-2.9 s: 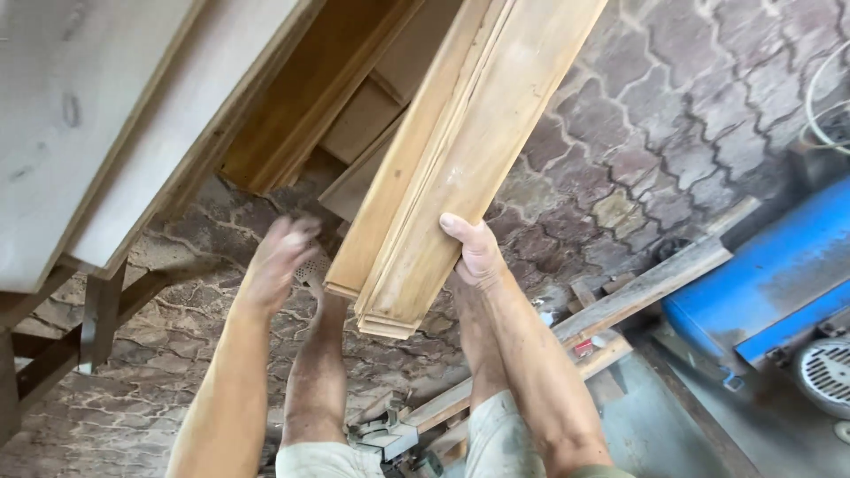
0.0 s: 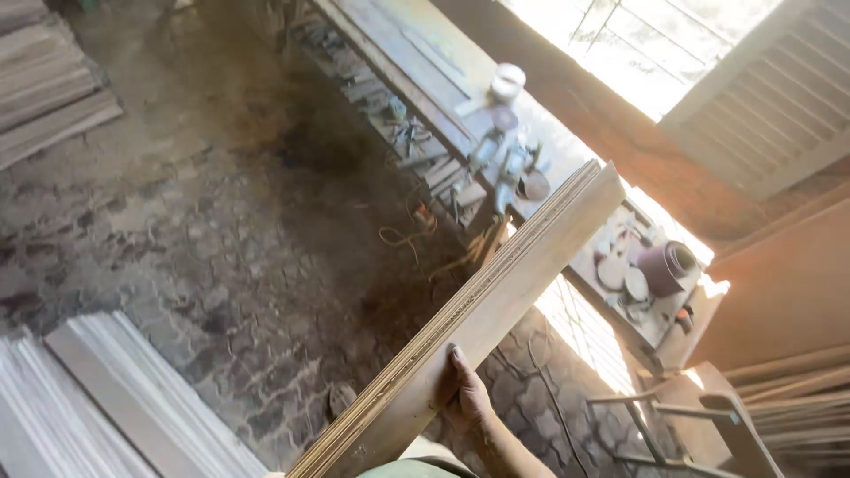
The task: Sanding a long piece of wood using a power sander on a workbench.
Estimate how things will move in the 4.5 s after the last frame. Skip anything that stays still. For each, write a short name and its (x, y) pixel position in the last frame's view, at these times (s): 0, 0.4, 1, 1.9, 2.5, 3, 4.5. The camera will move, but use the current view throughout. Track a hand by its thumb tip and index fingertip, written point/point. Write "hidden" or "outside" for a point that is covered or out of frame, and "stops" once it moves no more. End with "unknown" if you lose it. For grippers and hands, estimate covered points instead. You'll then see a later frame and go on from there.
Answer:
stack of long wooden planks: (445, 343) (441, 220) (481, 142) (471, 150) (488, 169) (508, 166) (524, 162)
right hand: (457, 357)/(439, 352) (439, 233)/(428, 235) (471, 129)/(464, 144) (484, 168)/(506, 173) (480, 201)/(508, 208) (515, 204)/(543, 210) (430, 236)/(444, 243)

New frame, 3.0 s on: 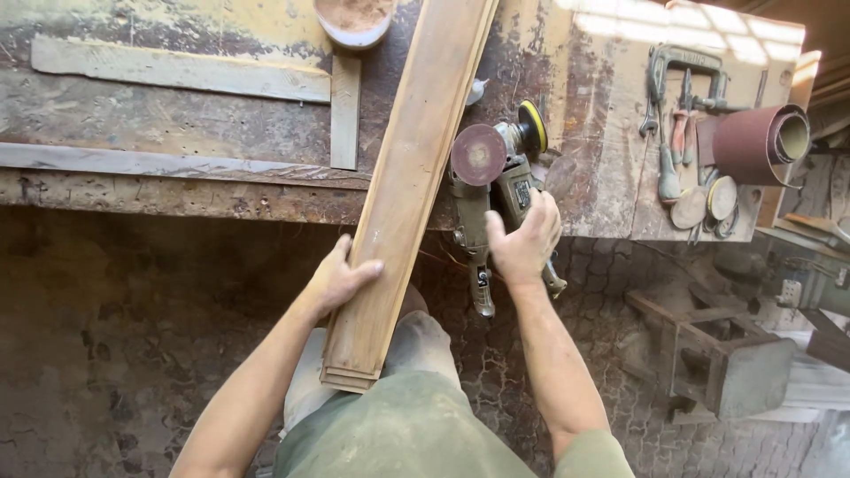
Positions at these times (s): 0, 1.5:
stack of long wooden planks: (417, 153) (442, 153)
left hand: (388, 271)/(362, 249) (458, 288)/(428, 252)
right hand: (485, 217)/(532, 189) (453, 454)/(468, 420)

